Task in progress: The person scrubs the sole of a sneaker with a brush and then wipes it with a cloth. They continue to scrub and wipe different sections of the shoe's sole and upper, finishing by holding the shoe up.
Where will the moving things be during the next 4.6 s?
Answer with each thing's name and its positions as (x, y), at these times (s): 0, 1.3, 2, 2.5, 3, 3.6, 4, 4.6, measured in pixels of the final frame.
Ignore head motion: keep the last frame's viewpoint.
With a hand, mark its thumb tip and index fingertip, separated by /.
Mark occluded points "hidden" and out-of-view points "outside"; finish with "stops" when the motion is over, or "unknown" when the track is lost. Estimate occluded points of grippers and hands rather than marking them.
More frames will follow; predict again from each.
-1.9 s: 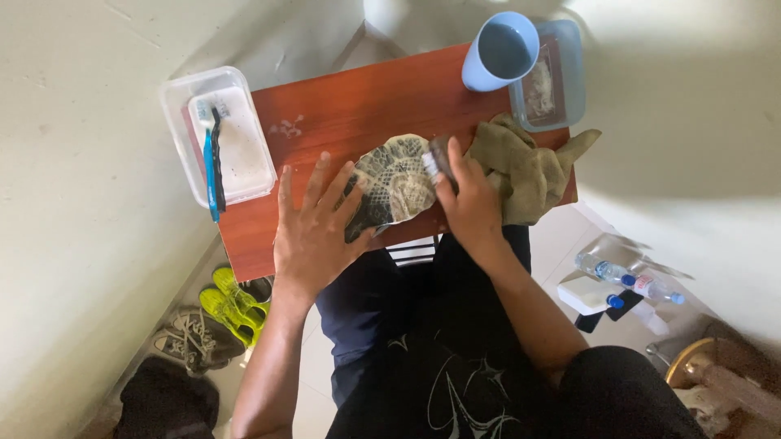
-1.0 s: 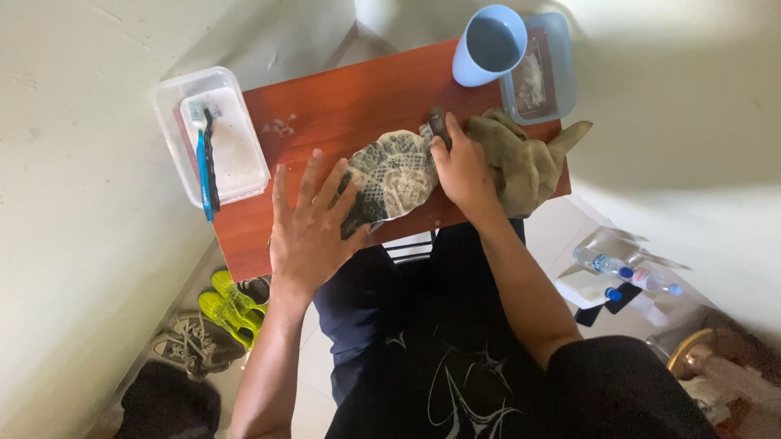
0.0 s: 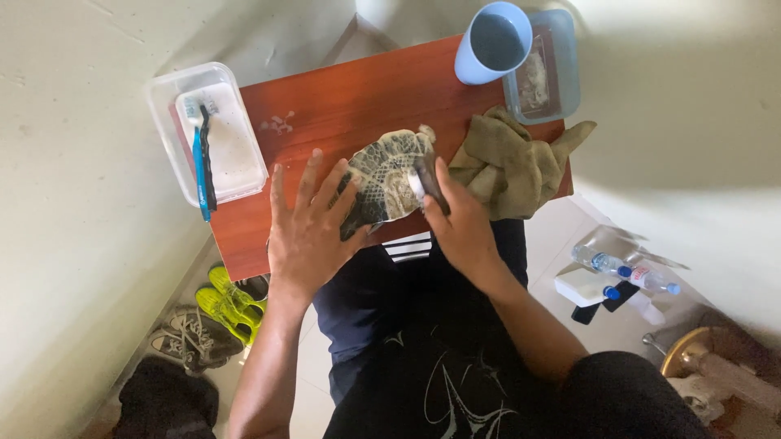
brown wooden scrub brush: (426, 183) (434, 151) (430, 158) (398, 149) (406, 153) (429, 149) (427, 140) (426, 139)
right hand: (429, 195)/(436, 157) (442, 164)/(443, 125) (441, 168)/(420, 135) (410, 162)/(393, 127) (416, 164)/(397, 132) (438, 156)/(424, 124) (433, 149)/(426, 119) (425, 155)/(434, 115)

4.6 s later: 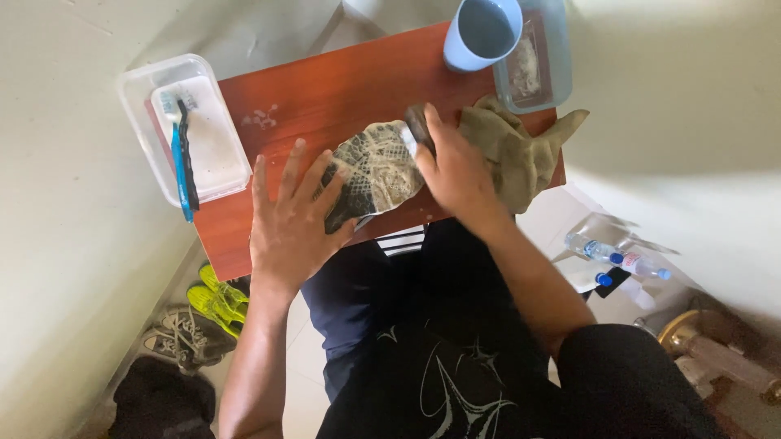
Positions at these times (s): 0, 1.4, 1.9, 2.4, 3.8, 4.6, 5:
brown wooden scrub brush: (417, 130) (410, 120) (396, 125) (395, 186) (436, 183) (432, 175) (418, 138)
right hand: (416, 148)/(425, 105) (411, 138)/(421, 99) (398, 139)/(407, 100) (400, 207)/(401, 165) (434, 194)/(451, 157) (434, 186)/(446, 148) (414, 155)/(426, 117)

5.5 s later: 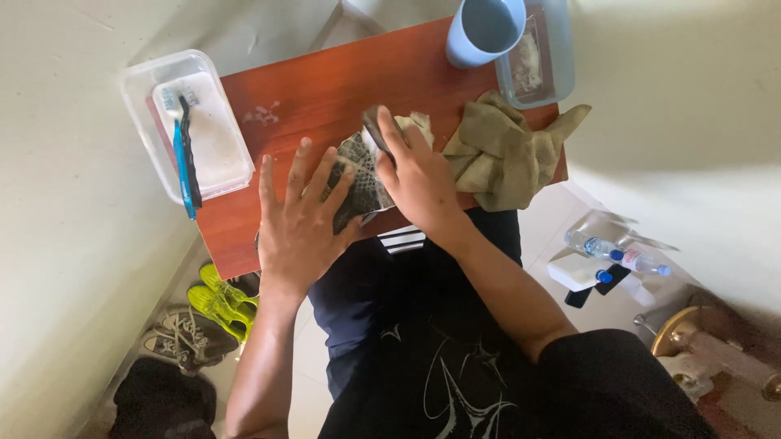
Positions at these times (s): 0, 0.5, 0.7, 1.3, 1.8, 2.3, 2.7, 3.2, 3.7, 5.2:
brown wooden scrub brush: (377, 134) (380, 186) (363, 156) (402, 141) (396, 145) (428, 143) (443, 145) (359, 167) (442, 162) (207, 153)
white sneaker with black and tan sole: (348, 188) (348, 188) (348, 187) (346, 186) (348, 186) (349, 187) (349, 188) (349, 189) (346, 188) (319, 192)
left hand: (360, 218)/(352, 174) (360, 221)/(353, 177) (359, 220)/(350, 179) (361, 218)/(353, 175) (360, 220)/(352, 177) (362, 220)/(354, 178) (363, 219)/(355, 177) (358, 222)/(350, 181) (358, 216)/(344, 186) (303, 218)/(297, 203)
right hand: (383, 153)/(377, 110) (394, 206)/(376, 170) (376, 178)/(355, 137) (404, 165)/(401, 122) (398, 165)/(391, 122) (430, 155)/(435, 119) (442, 158)/(455, 120) (367, 189)/(360, 144) (449, 160)/(444, 137) (203, 133)/(199, 141)

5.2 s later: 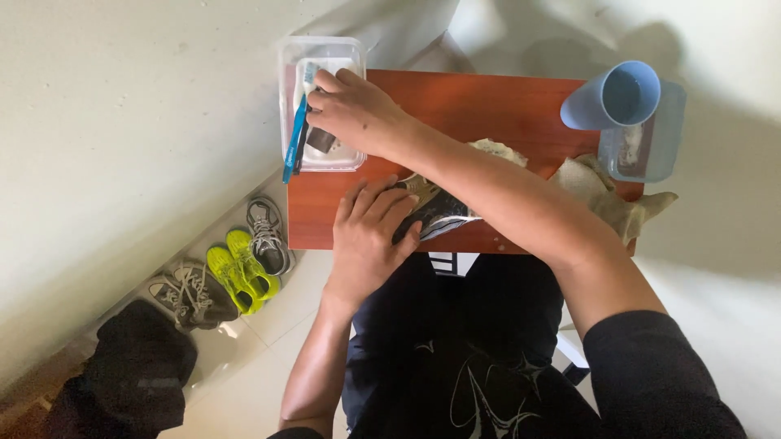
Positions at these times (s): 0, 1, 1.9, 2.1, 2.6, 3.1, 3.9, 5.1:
brown wooden scrub brush: (323, 132) (341, 110) stops
white sneaker with black and tan sole: (430, 199) (440, 195) (448, 186) stops
olive green cloth: (604, 199) (604, 199) (604, 199) (604, 199) (604, 212) (625, 222) (636, 238) (531, 218)
left hand: (419, 217)/(414, 202) (415, 214)/(425, 191) (515, 209)/(515, 190) (578, 258)/(585, 237) (590, 262)/(605, 243) (575, 232)/(599, 216) (599, 270)/(597, 273) (472, 197)/(462, 214)
right hand: (331, 113)/(324, 119) (391, 135)/(371, 121) (630, 241)/(642, 213) (644, 254)/(663, 231) (618, 257)/(655, 221) (638, 264)/(646, 269) (671, 241)/(676, 228) (640, 176)/(632, 153)

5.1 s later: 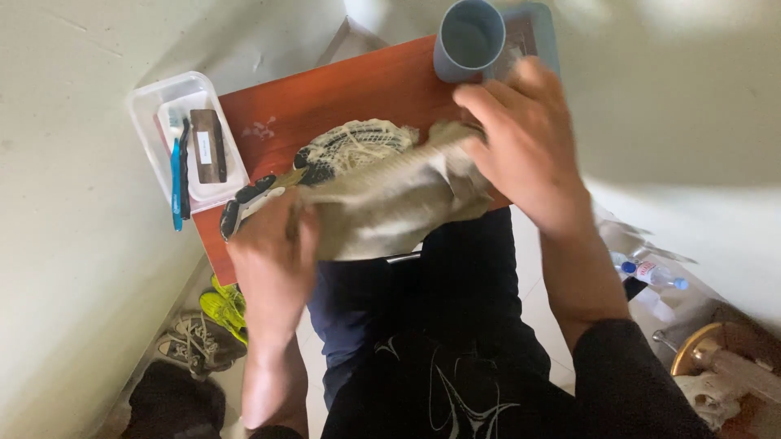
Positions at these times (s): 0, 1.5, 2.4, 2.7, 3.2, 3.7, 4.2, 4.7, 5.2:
white sneaker with black and tan sole: (317, 177) (318, 192) (326, 198) (328, 199) (333, 205) (338, 209) (340, 211) (328, 213) (320, 209)
olive green cloth: (390, 201) (374, 155) (367, 157) (373, 151) (372, 160) (378, 165) (386, 174) (394, 180) (429, 169)
left hand: (301, 204)/(305, 222) (342, 207)/(321, 160) (344, 214)/(324, 174) (329, 207)/(319, 172) (327, 200)/(322, 180) (327, 203)/(326, 181) (379, 243)/(335, 184) (337, 254)/(303, 202) (323, 252)/(282, 208)
right hand: (488, 124)/(465, 106) (361, 204)/(343, 133) (386, 228)/(359, 125) (353, 263)/(311, 159) (350, 214)/(342, 140) (384, 218)/(391, 132) (419, 176)/(404, 141) (436, 191)/(411, 168) (444, 194)/(447, 159)

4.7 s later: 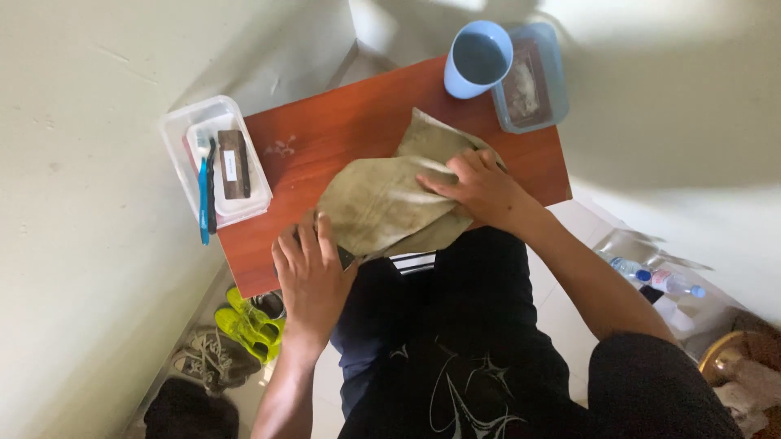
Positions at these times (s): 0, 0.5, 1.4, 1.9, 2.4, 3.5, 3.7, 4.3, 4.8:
olive green cloth: (406, 193) (441, 181) (475, 175) (473, 170) (477, 167) (467, 165) (461, 160) (465, 166) (466, 168)
left hand: (354, 265)/(322, 216) (341, 264)/(303, 222) (328, 261)/(312, 217) (361, 244)/(341, 215) (367, 243)/(358, 210) (373, 247)/(361, 213) stops
right hand: (448, 202)/(424, 181) (456, 205)/(458, 170) (445, 158)/(444, 153) (412, 156)/(402, 129) (417, 170)/(405, 174) (435, 154)/(438, 144) (394, 167)/(391, 161) (433, 191)/(427, 190) (419, 159)/(414, 138)

